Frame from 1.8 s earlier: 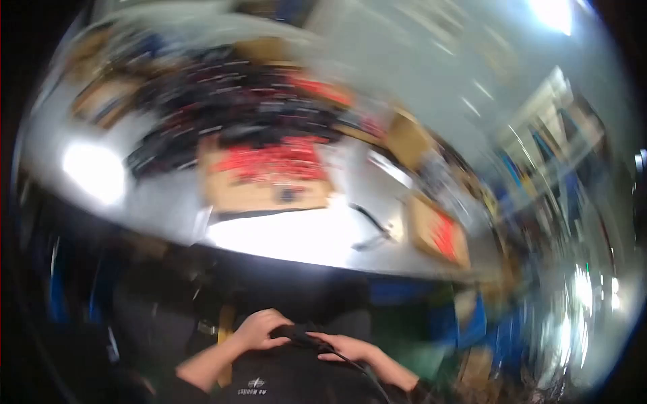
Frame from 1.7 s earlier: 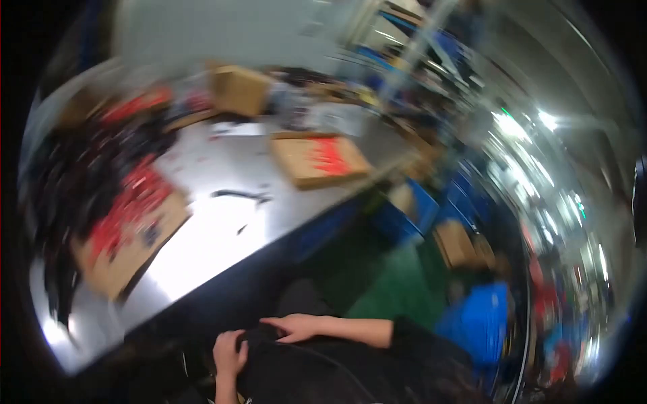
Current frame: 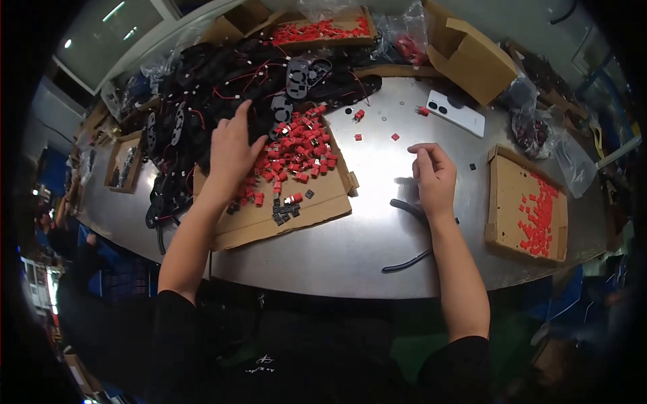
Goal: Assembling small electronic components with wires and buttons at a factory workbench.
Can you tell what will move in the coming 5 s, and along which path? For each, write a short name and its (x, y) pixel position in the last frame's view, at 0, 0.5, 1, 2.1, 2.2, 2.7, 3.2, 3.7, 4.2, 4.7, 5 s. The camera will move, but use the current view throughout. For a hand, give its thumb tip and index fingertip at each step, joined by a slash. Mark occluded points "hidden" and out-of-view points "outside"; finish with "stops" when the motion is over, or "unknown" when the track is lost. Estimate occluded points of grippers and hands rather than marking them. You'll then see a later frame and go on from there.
black oval plastic housing with fan and wires: hidden (292, 141) (303, 153) (322, 181) (322, 181) (324, 188) (331, 200) (336, 194) (374, 246) (367, 249) (366, 249)
red cylindrical connector with metal tab: hidden hidden hidden (354, 199) (347, 209) (336, 215) hidden hidden hidden hidden (352, 242)
left hand: (260, 139)/(246, 103) (273, 137)/(303, 127) (281, 147)/(308, 127) (323, 193)/(315, 142) (324, 203)/(316, 148) (315, 200)/(318, 163) (320, 222)/(320, 160) (336, 218)/(337, 163) (372, 267)/(371, 227) (351, 251)/(351, 219) (342, 237)/(344, 230)
right hand: (417, 151)/(409, 153) (396, 167)/(391, 165) (333, 162)/(329, 154) (352, 207)/(352, 193) (348, 215)/(348, 200) (336, 225)/(341, 214) (335, 228)/(340, 218) (349, 228)/(348, 223) (377, 265)/(367, 212) (377, 274)/(372, 243) (376, 274)/(370, 240)

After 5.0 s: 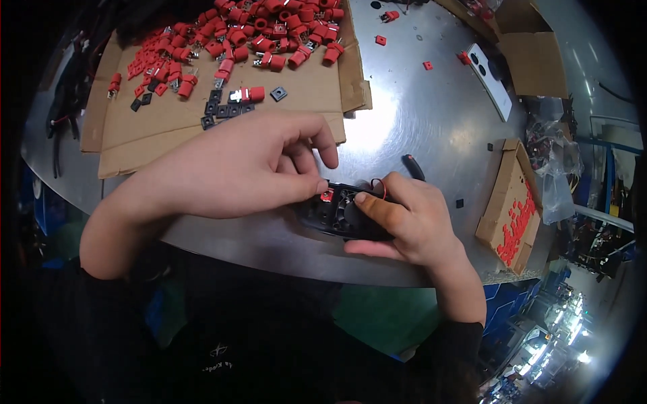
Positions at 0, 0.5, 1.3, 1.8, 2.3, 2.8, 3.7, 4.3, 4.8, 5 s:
black oval plastic housing with fan and wires: (347, 213) (344, 212) (341, 215) (341, 207) (357, 198) (362, 196) (352, 199) (348, 204) (351, 202) (327, 204)
small red square washer: hidden hidden hidden hidden hidden hidden (401, 94) (393, 117) (401, 144) (335, 188)
left hand: (315, 185)/(318, 173) (311, 182)/(324, 173) (311, 180)/(341, 171) (328, 238)/(350, 186) (345, 225)/(347, 172) (352, 221)/(364, 162) (337, 227)/(345, 174) (321, 233)/(338, 173) (325, 229)/(338, 170) (326, 231)/(339, 174)
right hand: (348, 249)/(357, 201) (349, 250)/(355, 199) (348, 248)/(349, 210) (352, 234)/(357, 198) (411, 126)/(415, 98) (169, 54)/(162, 49) (405, 101)/(409, 95) (407, 130)/(406, 120) (402, 155)/(409, 144) (349, 202)/(348, 194)

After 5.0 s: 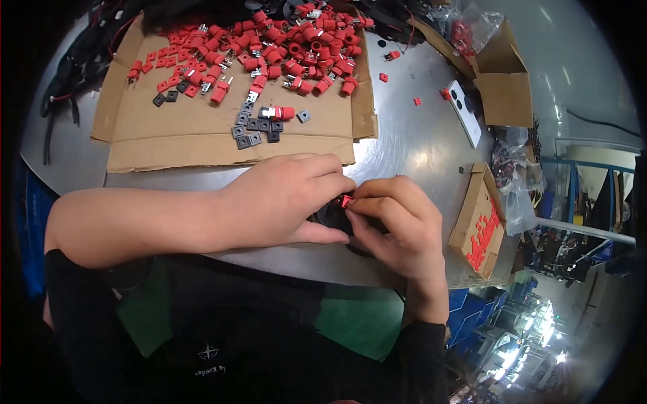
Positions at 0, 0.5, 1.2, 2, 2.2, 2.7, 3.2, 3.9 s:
black oval plastic housing with fan and wires: (336, 215) (336, 218) (360, 213) (351, 214) (344, 212) (349, 212) (356, 215) (354, 214)
black-handled pliers: (361, 252) (373, 254) (384, 255) (400, 229) (381, 227) (365, 229) (384, 218) (384, 220)
left hand: (333, 238)/(348, 190) (333, 239)/(348, 192) (342, 238)/(350, 189) (343, 235)/(337, 192) (338, 234)/(332, 195) (342, 232)/(335, 195) (340, 233)/(345, 192) (343, 232)/(334, 195)
right hand: (355, 213)/(360, 206) (356, 215)/(355, 201) (363, 261)/(410, 203) (506, 284)/(471, 159) (471, 316)/(446, 178) (428, 342)/(448, 172) (492, 298)/(477, 157) (484, 320)/(472, 161)

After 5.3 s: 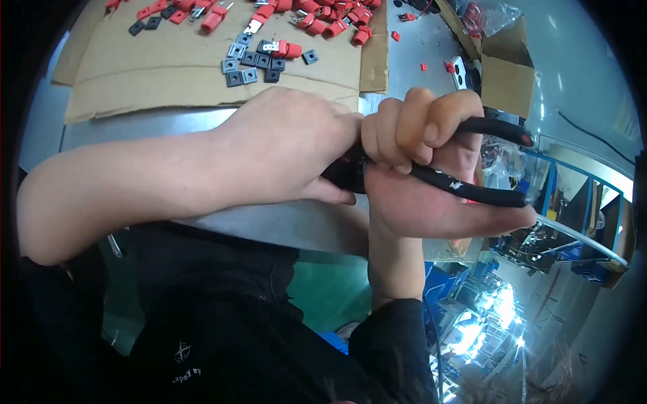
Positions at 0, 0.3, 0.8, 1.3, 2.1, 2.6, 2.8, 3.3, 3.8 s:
black oval plastic housing with fan and wires: (348, 172) (352, 168) (349, 165) (348, 173) (344, 181) (337, 172) (334, 174) (332, 178) (332, 191)
black-handled pliers: (430, 165) (461, 176) (387, 189) (379, 200) (367, 207) (366, 208) (366, 216) (364, 212) (365, 220)
small red square washer: hidden (339, 154) (334, 148) (336, 152) (326, 149) (318, 147) (319, 148) (315, 158) (312, 168)
left hand: (338, 189)/(338, 142) (329, 196)/(332, 141) (320, 192)/(345, 134) (306, 193)/(330, 150) (301, 157)/(329, 146) (288, 150)/(309, 134) (292, 149)/(309, 135) (286, 153)/(309, 141) (281, 162)/(296, 152)
right hand: (539, 242)/(448, 149) (428, 217)/(440, 115) (353, 197)/(364, 141) (350, 201)/(365, 143) (344, 206)/(360, 154) (338, 202)/(358, 142) (335, 199)/(353, 151) (334, 204)/(346, 153) (337, 223)/(341, 163)

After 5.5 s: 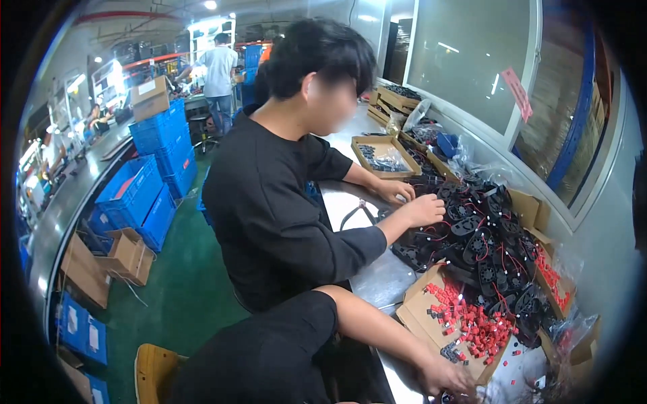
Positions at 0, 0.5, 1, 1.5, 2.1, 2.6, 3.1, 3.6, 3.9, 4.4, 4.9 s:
black oval plastic housing with fan and wires: (452, 396) (457, 396) (461, 395) (466, 395) (464, 394) (459, 403) (460, 402) (458, 400) outside (446, 403) outside
left hand: (442, 401)/(469, 391) (455, 394)/(471, 386) (475, 377)/(477, 379) (458, 401)/(485, 386) (448, 395)/(472, 381) outside/(470, 392) (451, 402)/(472, 389) (455, 396)/(472, 384) outside/(455, 394) (435, 402)/(459, 393) outside/(455, 402)
right hand: outside/(456, 402) outside/(467, 401) outside/(482, 393) outside/(480, 391) outside/(499, 387) outside outside/(523, 400) outside/(470, 394) outside/(454, 403) outside/(452, 402) outside

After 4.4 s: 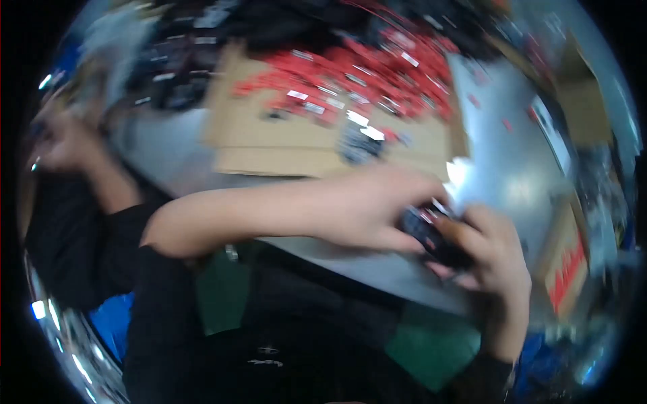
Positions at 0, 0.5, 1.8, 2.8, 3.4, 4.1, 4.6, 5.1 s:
black oval plastic housing with fan and wires: (433, 233) (445, 230) (431, 245) (435, 243) (433, 235) (428, 235) (427, 247) (425, 262)
black-handled pliers: (465, 271) (467, 266) (450, 277) (454, 276) (475, 236) (461, 244) (477, 247) (475, 233)
left hand: (414, 245)/(442, 208) (425, 253)/(449, 216) (418, 261)/(430, 213) (417, 262)/(416, 205) (422, 259)/(418, 208) (415, 252)/(423, 216) (416, 264)/(418, 219) (405, 276)/(417, 233)
right hand: (438, 266)/(442, 226) (449, 267)/(452, 225) (437, 273)/(434, 234) (434, 270)/(433, 229) (550, 220)/(516, 186) (499, 202)/(481, 201) (541, 254)/(494, 244) (537, 253)/(490, 249)

